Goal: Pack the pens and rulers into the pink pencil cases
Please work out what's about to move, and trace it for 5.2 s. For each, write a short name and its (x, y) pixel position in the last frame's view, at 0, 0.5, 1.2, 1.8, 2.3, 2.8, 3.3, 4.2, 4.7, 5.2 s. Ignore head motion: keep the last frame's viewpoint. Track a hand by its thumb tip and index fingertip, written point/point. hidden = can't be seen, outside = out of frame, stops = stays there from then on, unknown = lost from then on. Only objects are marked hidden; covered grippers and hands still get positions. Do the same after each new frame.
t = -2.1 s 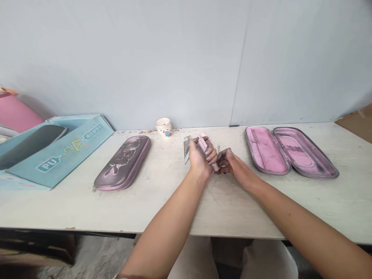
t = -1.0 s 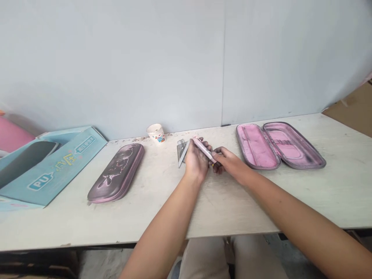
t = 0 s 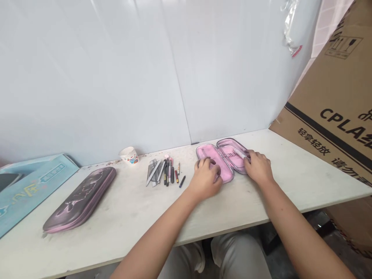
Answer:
thick pink marker: (239, 153) (241, 156) (242, 161) stops
black pen: (173, 174) (173, 174) (171, 180) (161, 170) (208, 154) (245, 155) (245, 163) stops
pale pink fountain pen: (170, 170) (170, 170) (170, 170) (170, 170) (170, 170) (170, 170) (174, 170) (183, 170) (171, 173) (177, 162)
pink pen cap: hidden hidden hidden hidden hidden hidden hidden (184, 161) (196, 168) hidden
left hand: (221, 179)/(221, 176) (228, 178)/(228, 171) (169, 179)/(175, 173) (170, 171)/(172, 173) (214, 156)/(213, 150) (242, 168)/(241, 164) (173, 172)/(170, 170) (182, 174)/(185, 179) (162, 162)/(165, 164) (164, 164)/(166, 163)
right hand: (247, 159)/(246, 153) (247, 162)/(245, 159) (171, 185)/(173, 181) (171, 180)/(173, 175) (214, 161)/(216, 158) (246, 157)/(249, 156) (211, 166)/(211, 165) (181, 162)/(183, 158) (192, 156)/(194, 156) (183, 163)/(186, 160)

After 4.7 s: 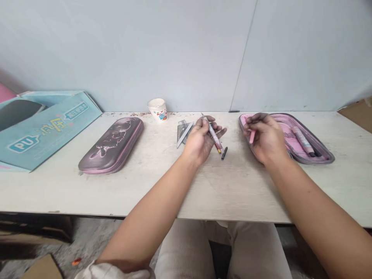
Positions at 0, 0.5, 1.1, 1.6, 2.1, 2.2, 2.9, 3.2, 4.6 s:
pale pink fountain pen: (213, 135) (223, 124) (224, 127) (233, 124) (226, 142) (226, 141) (230, 137) (234, 135) (235, 124)
dark ink cartridge: (224, 153) (224, 153) (224, 153) (224, 153) (223, 155) (224, 156) (226, 135) (227, 132) (220, 129)
left hand: (208, 119)/(213, 122) (210, 121)/(211, 121) (211, 125)/(212, 124) (197, 118)/(196, 126) (206, 125)/(200, 126) (209, 127)/(202, 128) (223, 141)/(229, 135) (224, 142)/(229, 136) (213, 138)/(220, 132)
right hand: (251, 119)/(254, 119) (238, 126)/(239, 123) (234, 129)/(235, 125) (240, 130)/(239, 129) (230, 155)/(224, 153) (230, 157)/(226, 156) (232, 132)/(231, 130) (228, 136)/(228, 122) (250, 124)/(243, 119)

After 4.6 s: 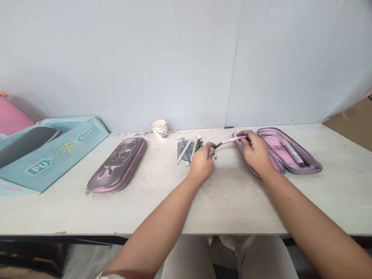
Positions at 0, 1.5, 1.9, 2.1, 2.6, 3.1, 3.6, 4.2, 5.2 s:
pale pink fountain pen: (230, 140) (226, 148) (226, 145) (226, 148) (225, 147) (224, 148) (224, 149) (223, 138) (230, 154)
left hand: (211, 154)/(218, 148) (213, 154)/(217, 146) (212, 152)/(216, 144) (213, 152)/(216, 144) (215, 154)/(219, 145) (214, 154)/(218, 145) (213, 154)/(218, 145) (211, 145)/(210, 138) (233, 161)/(229, 162)
right hand: (243, 141)/(236, 136) (237, 142)/(237, 150) unknown

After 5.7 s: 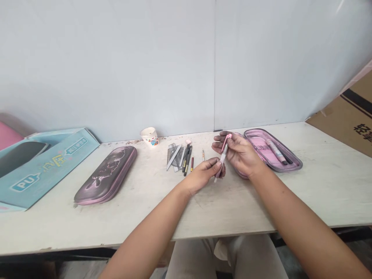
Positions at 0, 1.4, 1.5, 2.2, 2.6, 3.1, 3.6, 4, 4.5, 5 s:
pale pink fountain pen: (221, 163) (267, 149) (267, 152) (271, 156) stops
small black stick-shaped case: (218, 130) (218, 130) (218, 130) (218, 130) (218, 130) (216, 131) (218, 126) (260, 128) hidden hidden
left hand: (224, 164)/(222, 176) (284, 161)/(276, 151) (284, 165)/(276, 155) (187, 160)/(190, 153) (193, 169)/(198, 162) (208, 138)/(210, 133) (217, 128)/(216, 128) (261, 124)/(255, 136) (265, 160)/(260, 154) (194, 161)/(199, 156)
right hand: (225, 141)/(221, 137) (280, 142)/(283, 144) (280, 142)/(283, 143) (233, 147)/(233, 146) (211, 142)/(215, 141) (222, 131)/(220, 132) (221, 127)/(221, 127) (262, 131)/(263, 137) (281, 155)/(282, 157) (225, 160)/(226, 160)

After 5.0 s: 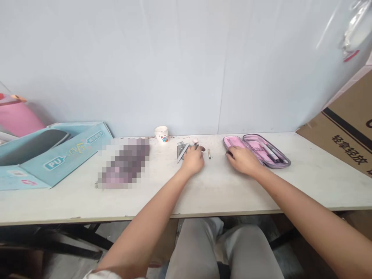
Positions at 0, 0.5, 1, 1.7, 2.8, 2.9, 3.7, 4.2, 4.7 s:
short red pencil: (201, 156) (202, 155) (203, 155) (216, 141) (212, 149) (211, 150) (210, 153) stops
small pink pencil sharpener: (195, 141) (195, 141) (195, 141) (197, 137) (204, 149) (204, 149) (204, 152) stops
left hand: (203, 154)/(206, 151) (194, 153)/(196, 151) (197, 149)/(200, 152) (198, 138)/(195, 138) (205, 152)/(208, 147) (204, 154)/(208, 149) (208, 154)/(208, 151) stops
right hand: (229, 154)/(229, 156) (199, 158)/(204, 160) (206, 158)/(206, 158) (221, 146)/(218, 148) (215, 152)/(213, 153) (215, 152)/(212, 156) (217, 157)/(215, 158) (214, 153)/(214, 157) (211, 152)/(213, 158)

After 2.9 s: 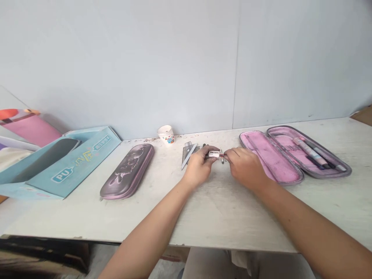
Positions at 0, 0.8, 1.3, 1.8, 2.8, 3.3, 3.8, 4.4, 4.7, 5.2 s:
short red pencil: (223, 156) (224, 160) (219, 158) (221, 162) (220, 157) (227, 152) (225, 150) (279, 139) (326, 146) (317, 157)
small pink pencil sharpener: (214, 153) (215, 159) (214, 157) (216, 159) (213, 156) (209, 153) (211, 153) (245, 150) (300, 156) (271, 150)
left hand: (215, 159)/(219, 153) (220, 161)/(220, 157) (220, 159)/(219, 157) (222, 162)/(220, 159) (217, 161)/(217, 158) (215, 154)/(213, 151) (215, 154)/(215, 150) (255, 154)/(251, 149) (315, 162)/(305, 155) (280, 155)/(274, 150)
right hand: (229, 158)/(226, 161) (232, 163)/(229, 164) (228, 160)/(228, 164) (224, 159)/(227, 167) (228, 160)/(224, 160) (232, 154)/(229, 152) (232, 157)/(223, 144) (275, 144)/(272, 142) (314, 149)/(309, 146) (308, 146)/(299, 143)

